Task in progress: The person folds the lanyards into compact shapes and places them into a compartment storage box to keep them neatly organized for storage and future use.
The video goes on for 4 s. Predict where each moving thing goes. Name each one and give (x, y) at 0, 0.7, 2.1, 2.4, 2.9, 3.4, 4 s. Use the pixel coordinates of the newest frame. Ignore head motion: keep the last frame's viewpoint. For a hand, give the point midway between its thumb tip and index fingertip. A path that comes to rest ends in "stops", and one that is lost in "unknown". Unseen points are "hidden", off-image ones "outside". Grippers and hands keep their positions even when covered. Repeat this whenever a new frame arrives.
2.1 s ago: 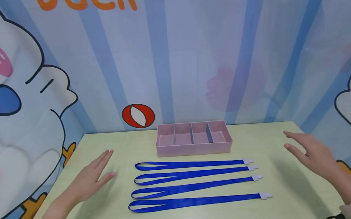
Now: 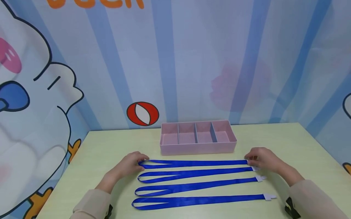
blue lanyard with white clip: (196, 163) (197, 163) (201, 157) (202, 155) (203, 152) (202, 154) (204, 160)
left hand: (149, 159) (148, 161) (147, 156) (146, 154) (143, 150) (143, 145) (150, 142)
right hand: (240, 157) (240, 157) (252, 149) (254, 147) (258, 143) (259, 140) (253, 136)

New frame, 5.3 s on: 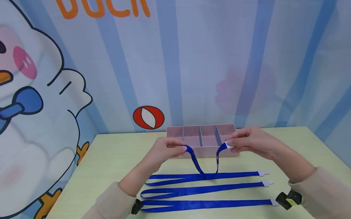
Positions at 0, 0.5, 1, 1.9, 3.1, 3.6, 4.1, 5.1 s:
blue lanyard with white clip: (208, 176) (203, 167) (206, 161) (206, 159) (204, 148) (198, 148) (199, 149) (201, 148)
left hand: (185, 144) (195, 143) (200, 143) (199, 141) (191, 133) (180, 135) (174, 137) (171, 141)
right hand: (222, 139) (207, 140) (200, 139) (197, 135) (206, 151) (213, 154) (222, 157) (231, 146)

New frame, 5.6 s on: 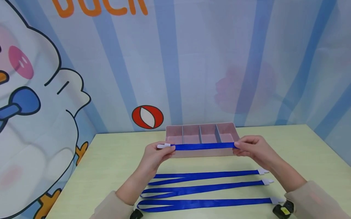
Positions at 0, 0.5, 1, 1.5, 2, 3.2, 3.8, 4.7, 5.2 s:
blue lanyard with white clip: (201, 146) (202, 146) (203, 148) (205, 149) (206, 154) (206, 157) (204, 153) (207, 151) (205, 149)
left hand: (173, 142) (174, 143) (176, 145) (179, 144) (185, 144) (200, 148) (200, 148) (198, 145) (195, 144)
right hand: (230, 142) (230, 141) (229, 144) (231, 143) (225, 142) (205, 147) (203, 147) (212, 144) (211, 145)

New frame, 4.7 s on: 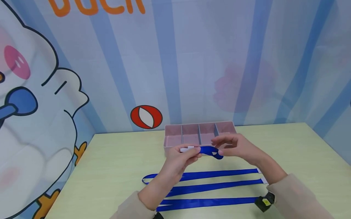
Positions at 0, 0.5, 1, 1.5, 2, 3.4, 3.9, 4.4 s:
left hand: (197, 144) (194, 144) (195, 146) (194, 147) (194, 146) (200, 147) (204, 147) (203, 145)
right hand: (211, 143) (210, 143) (214, 138) (214, 140) (216, 146) (219, 147) (212, 148) (208, 144)

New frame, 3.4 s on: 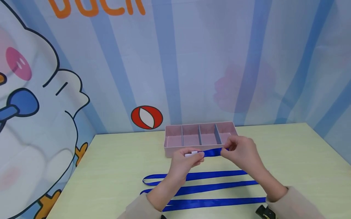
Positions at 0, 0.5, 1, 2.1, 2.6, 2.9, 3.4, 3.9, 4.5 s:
right hand: (220, 148) (212, 149) (208, 144) (209, 148) (210, 150) (210, 147) (209, 150) (208, 152) (207, 149)

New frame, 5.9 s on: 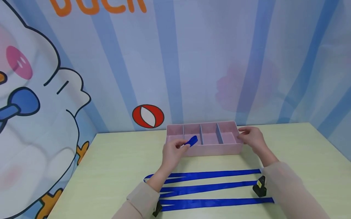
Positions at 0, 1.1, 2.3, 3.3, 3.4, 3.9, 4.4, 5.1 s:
blue lanyard with white clip: (190, 142) (178, 131) (180, 136) (181, 138) (181, 139) (175, 139) stops
left hand: (188, 140) (177, 131) (177, 133) (178, 134) (178, 133) (174, 129) (173, 144) (157, 165)
right hand: (233, 131) (234, 132) (233, 132) (233, 133) (233, 132) (237, 128) (239, 130) (245, 153)

